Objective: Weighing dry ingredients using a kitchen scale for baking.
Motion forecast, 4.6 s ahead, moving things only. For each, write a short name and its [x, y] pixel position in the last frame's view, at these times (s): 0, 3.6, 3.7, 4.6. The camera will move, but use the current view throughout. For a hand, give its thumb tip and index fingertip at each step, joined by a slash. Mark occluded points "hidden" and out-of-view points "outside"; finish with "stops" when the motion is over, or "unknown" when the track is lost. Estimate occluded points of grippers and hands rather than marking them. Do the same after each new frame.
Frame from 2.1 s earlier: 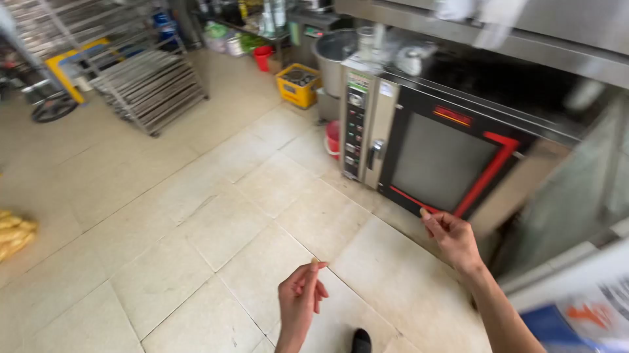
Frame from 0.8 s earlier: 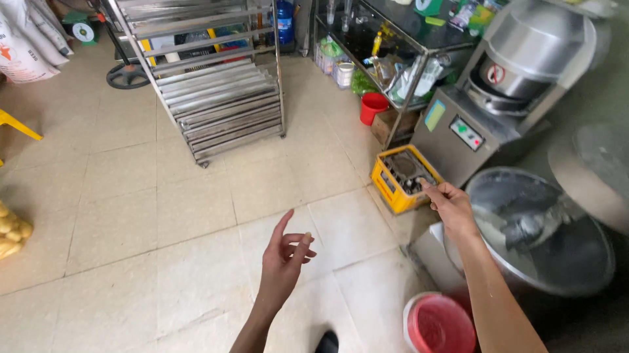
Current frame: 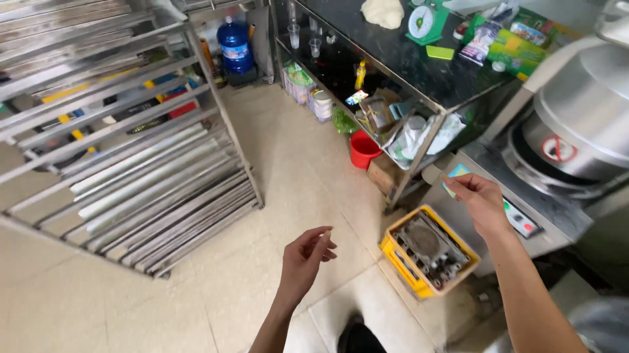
white foam tray: hidden hidden outside [471, 24]
left hand: [325, 235]/[331, 228] [451, 38]/[454, 29] [454, 20]/[452, 5] [443, 17]/[444, 23]

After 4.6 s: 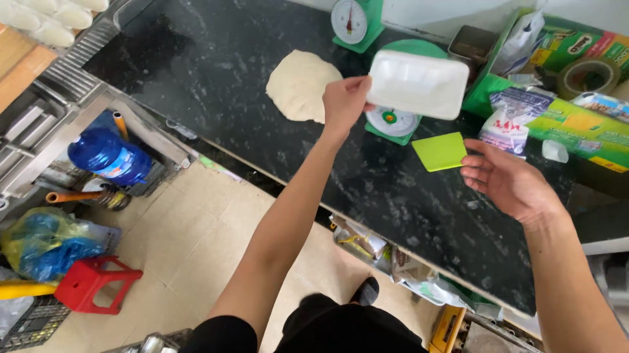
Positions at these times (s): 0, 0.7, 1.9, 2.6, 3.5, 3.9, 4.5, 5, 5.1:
white foam tray: [418, 84] [364, 27] [364, 27] [364, 27] [364, 27] [364, 27] [417, 27] [423, 20] [423, 20]
purple and white salt bag: [513, 121] [513, 121] [513, 121] [461, 36] outside outside outside outside outside
left hand: [369, 77]/[372, 78] [371, 88]/[373, 90] [376, 117]/[382, 122] [391, 113]/[396, 118] [469, 77]/[472, 69] [478, 89]/[465, 61] [387, 45]/[386, 53] [353, 95]/[356, 105] [340, 114]/[343, 124]
right hand: [490, 149]/[468, 147] [496, 137]/[479, 132] [512, 76]/[514, 73] [477, 77]/[487, 76] [549, 48]/[523, 48] [532, 57]/[501, 40] [563, 11]/[533, 10] outside/[522, 18] outside/[525, 16]

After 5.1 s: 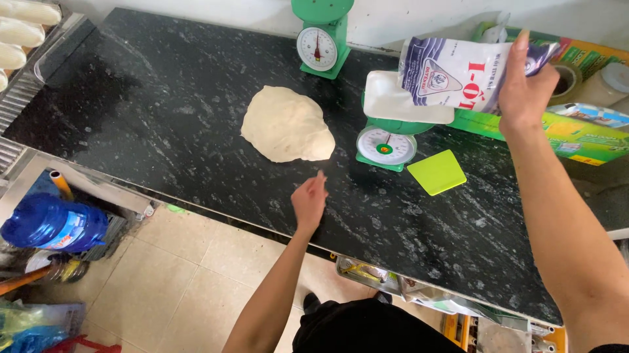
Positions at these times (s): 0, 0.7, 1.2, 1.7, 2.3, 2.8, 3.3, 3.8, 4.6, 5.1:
purple and white salt bag: [462, 76] [453, 70] [462, 59] [461, 66] [465, 64] [467, 72] [472, 80] [453, 114] [380, 164] [360, 179]
small white fluted cup: [508, 140] [508, 140] [508, 140] [508, 140] [508, 140] [508, 140] [508, 140] [508, 140] [508, 140] [478, 132]
left hand: [321, 175]/[325, 181] [328, 189]/[326, 195] [328, 190]/[326, 195] [327, 192]/[325, 198] [329, 190]/[327, 197] [328, 192]/[326, 199] [329, 192]/[327, 198] [335, 190]/[334, 197] [395, 192]/[385, 179] [378, 203]/[369, 189]
right hand: [521, 41]/[508, 57] [506, 30]/[502, 55] [518, 22]/[514, 40] [516, 28]/[509, 56] [529, 32]/[519, 51] [530, 42]/[518, 63] [536, 56]/[515, 73] [485, 126]/[456, 108] [488, 146]/[488, 145] [475, 148]/[473, 146]

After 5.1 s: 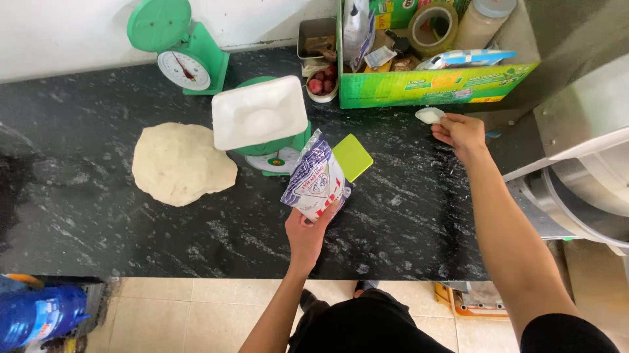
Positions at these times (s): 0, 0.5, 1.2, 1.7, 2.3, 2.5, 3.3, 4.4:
purple and white salt bag: [316, 180] [334, 192] [325, 201] [327, 192] [323, 194] [320, 192] [377, 152] [436, 46]
small white fluted cup: [429, 116] [376, 89] [272, 114] [274, 115] [324, 87] [337, 86] [371, 182] [371, 182]
left hand: [334, 208]/[325, 192] [344, 217]/[337, 203] [337, 224]/[329, 210] [337, 216]/[329, 205] [333, 220]/[326, 209] [330, 218]/[325, 205] [384, 190]/[379, 177] [320, 199]/[318, 200]
right hand: [444, 119]/[444, 115] [447, 69]/[440, 67] [393, 58]/[379, 53] [395, 53]/[385, 52] [400, 56]/[400, 47] [405, 68]/[400, 61] [413, 161]/[370, 156] [493, 19]/[482, 21]

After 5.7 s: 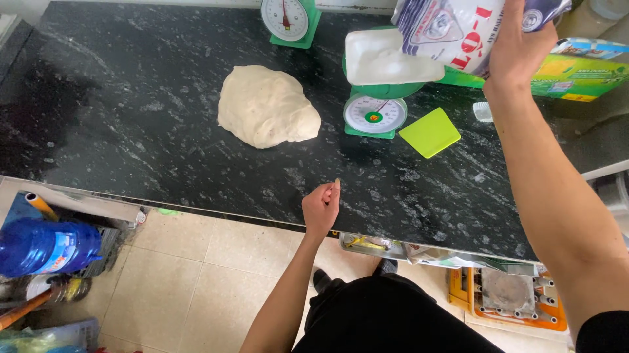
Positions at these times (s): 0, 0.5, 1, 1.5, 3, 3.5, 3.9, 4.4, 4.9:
purple and white salt bag: [462, 29] [467, 29] [468, 29] [474, 30] outside outside outside outside outside
blue and white striped packet: [586, 48] [586, 48] [586, 48] [586, 48] [586, 48] [586, 48] [586, 48] outside outside
left hand: [339, 184]/[336, 187] [340, 183]/[338, 186] [339, 182]/[338, 186] [340, 178]/[340, 181] outside outside outside [431, 23]/[426, 17] outside
right hand: outside/[509, 5] outside/[516, 6] outside/[511, 12] [537, 6]/[524, 11] [464, 75]/[423, 84] [445, 84]/[415, 92] [437, 82]/[412, 89] [430, 84]/[407, 89] [430, 79]/[403, 80]

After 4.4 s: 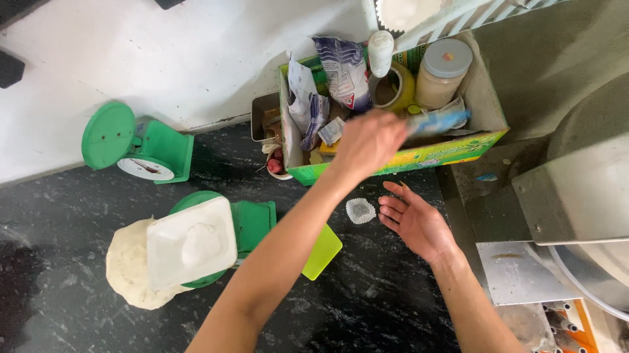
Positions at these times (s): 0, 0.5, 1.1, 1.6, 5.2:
blue and white striped packet: [435, 122] [413, 114] [374, 154] [314, 204] hidden
crumpled whitish wrapper: [454, 106] [454, 106] [454, 106] [454, 106] [391, 102]
left hand: [409, 133]/[405, 125] [387, 99]/[379, 99] [353, 134]/[330, 149] [314, 189]/[303, 204] unknown
right hand: [408, 189]/[386, 186] [401, 191]/[379, 180] [414, 170]/[373, 153] [360, 181]/[357, 177] [434, 113]/[434, 106]

